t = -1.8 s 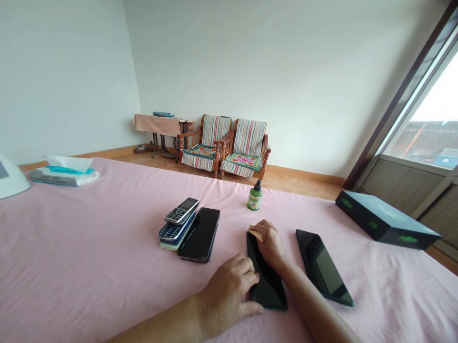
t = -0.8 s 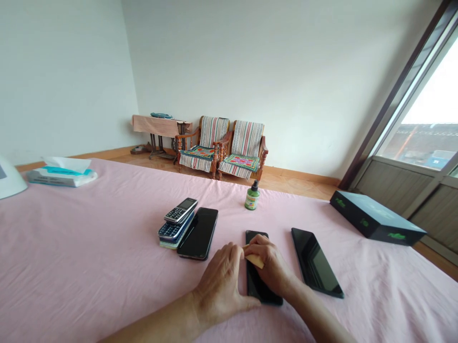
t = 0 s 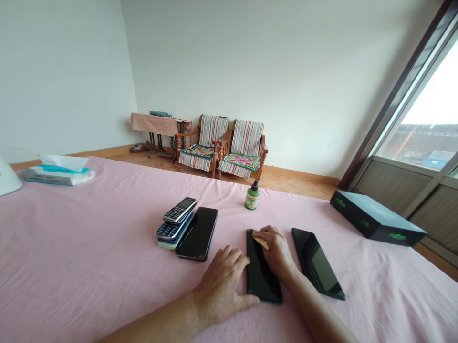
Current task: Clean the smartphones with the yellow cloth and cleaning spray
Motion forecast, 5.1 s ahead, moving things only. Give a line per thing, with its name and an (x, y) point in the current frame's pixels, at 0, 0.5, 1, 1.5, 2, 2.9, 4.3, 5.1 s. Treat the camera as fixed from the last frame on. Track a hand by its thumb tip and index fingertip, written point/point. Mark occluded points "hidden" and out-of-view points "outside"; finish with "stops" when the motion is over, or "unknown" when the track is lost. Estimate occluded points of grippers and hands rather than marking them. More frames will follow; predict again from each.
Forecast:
yellow cloth: (261, 241) (267, 236) (265, 262) (262, 231) (263, 262) (262, 266) (280, 287) (256, 236)
left hand: (259, 310)/(253, 269) (259, 310)/(253, 268) (259, 311)/(253, 269) (260, 312)/(253, 269) (259, 311)/(253, 270) (256, 308)/(249, 261) (259, 311)/(254, 255) (258, 312)/(250, 243)
right hand: (261, 241)/(250, 241) (264, 234)/(255, 232) (260, 257)/(250, 257) (258, 230)/(252, 233) (258, 258)/(250, 260) (254, 262)/(246, 264) (271, 279)/(265, 286) (255, 235)/(246, 235)

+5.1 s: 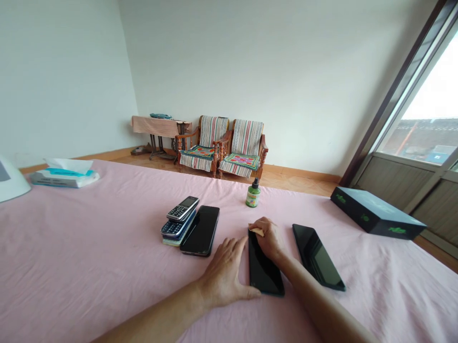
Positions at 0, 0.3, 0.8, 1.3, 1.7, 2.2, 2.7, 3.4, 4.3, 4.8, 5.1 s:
blue-backed smartphone: (263, 264) (263, 263) (263, 257) (261, 251) (261, 248) (263, 249) (262, 253) (262, 251) (263, 252) (262, 252) (260, 253)
yellow cloth: (257, 232) (259, 252) (263, 277) (273, 265) (260, 278) (271, 283) (283, 284) (275, 288) (292, 275) (290, 246) (274, 236)
left hand: (260, 302)/(251, 238) (260, 302)/(252, 237) (260, 303)/(256, 250) (256, 293)/(252, 243) (254, 294)/(254, 246) (256, 295)/(254, 246) (258, 297)/(255, 246) (257, 294)/(256, 247) (259, 295)/(255, 245) (258, 290)/(259, 258) (257, 293)/(257, 259)
right hand: (256, 231)/(248, 231) (255, 247)/(246, 249) (257, 274)/(248, 279) (267, 263)/(259, 265) (251, 278)/(245, 281) (267, 287)/(258, 294) (283, 289)/(268, 299) (281, 289)/(266, 300) (297, 278)/(287, 287) (282, 242)/(274, 241) (272, 236)/(263, 235)

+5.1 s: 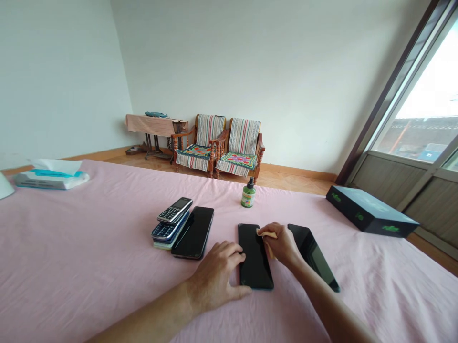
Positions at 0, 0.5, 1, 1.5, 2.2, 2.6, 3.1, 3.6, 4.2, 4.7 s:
blue-backed smartphone: (253, 255) (253, 255) (250, 252) (252, 252) (249, 251) (250, 249) (252, 246) (251, 245) (248, 245) (253, 246)
yellow cloth: (268, 237) (273, 257) (276, 253) (280, 244) (266, 248) (264, 249) (266, 245) (266, 236) (262, 229) (263, 233)
left hand: (250, 297)/(250, 262) (248, 295)/(254, 264) (249, 295)/(254, 260) (238, 278)/(248, 274) (238, 275)/(255, 259) (244, 273)/(253, 252) (248, 274)/(254, 263) (245, 270)/(252, 262) (248, 274)/(249, 262) (256, 280)/(258, 260)
right hand: (267, 237)/(258, 236) (271, 259)/(259, 258) (264, 246)/(262, 245) (272, 237)/(266, 234) (259, 241)/(251, 236) (259, 244)/(248, 238) (260, 238)/(252, 232) (260, 231)/(253, 225) (258, 224)/(251, 221) (257, 227)/(250, 223)

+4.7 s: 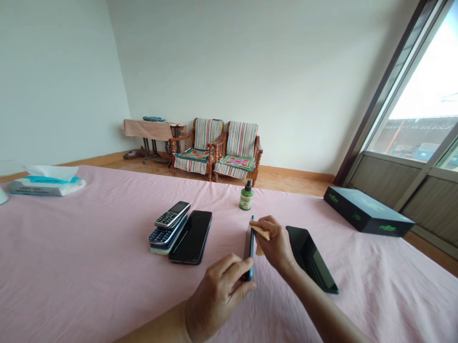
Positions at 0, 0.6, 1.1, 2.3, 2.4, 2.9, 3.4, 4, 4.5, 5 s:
blue-backed smartphone: (250, 249) (249, 248) (248, 246) (248, 245) (247, 245) (244, 244) (245, 242) (244, 251) (238, 252) (241, 248)
yellow cloth: (260, 235) (257, 238) (260, 261) (256, 248) (257, 253) (257, 269) (257, 289) (271, 250) (260, 235) (260, 240)
left hand: (254, 283)/(256, 263) (256, 283)/(257, 262) (254, 281)/(257, 262) (249, 277)/(256, 260) (249, 276)/(256, 260) (249, 276)/(248, 247) (244, 270)/(249, 240) (237, 262)/(248, 249) (235, 259)/(239, 266) (235, 256)/(237, 264)
right hand: (255, 230)/(248, 226) (250, 232)/(242, 228) (252, 253)/(243, 243) (250, 242)/(242, 235) (250, 247)/(242, 238) (250, 266)/(239, 255) (250, 276)/(243, 286) (268, 243)/(260, 235) (259, 227)/(252, 221) (261, 233)/(255, 236)

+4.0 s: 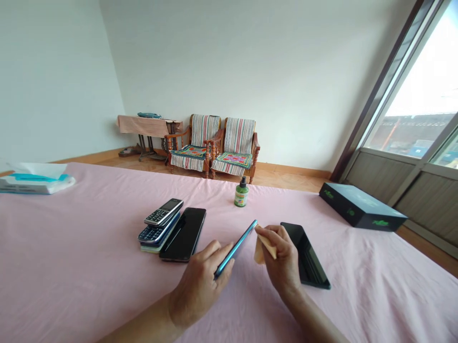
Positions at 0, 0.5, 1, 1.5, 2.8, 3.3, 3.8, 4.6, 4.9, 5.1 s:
blue-backed smartphone: (235, 250) (230, 250) (233, 246) (233, 246) (235, 252) (240, 254) (243, 256) (243, 247) (241, 246) (239, 246)
yellow cloth: (264, 248) (253, 232) (254, 238) (255, 235) hidden hidden (270, 241) (263, 235) (256, 246) (251, 257)
left hand: (229, 260)/(240, 248) (227, 257)/(231, 264) (226, 255)/(229, 263) (226, 254)/(227, 265) (227, 246)/(229, 235) (230, 295)/(245, 249) (235, 295)/(251, 256) (243, 275)/(242, 251) (239, 271)/(241, 252) (236, 270)/(242, 252)
right hand: (261, 241)/(253, 233) (253, 225)/(245, 218) (255, 231)/(249, 234) (255, 227)/(248, 224) unknown

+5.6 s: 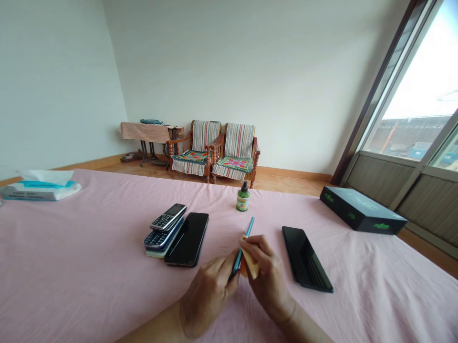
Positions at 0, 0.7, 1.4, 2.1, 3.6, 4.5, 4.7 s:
yellow cloth: (250, 264) (252, 239) (256, 231) (257, 241) (264, 250) (240, 276) (255, 272)
left hand: (236, 272)/(245, 254) (235, 273)/(245, 260) (236, 274)/(247, 259) (235, 274)/(246, 257) (230, 263)/(242, 249) (236, 252)/(239, 247) (237, 251)/(238, 244)
right hand: (247, 253)/(236, 244) (250, 231)/(240, 229) (253, 222)/(245, 224) (255, 226)/(249, 228) (256, 243)/(251, 237) (246, 274)/(231, 253) (255, 271)/(243, 249)

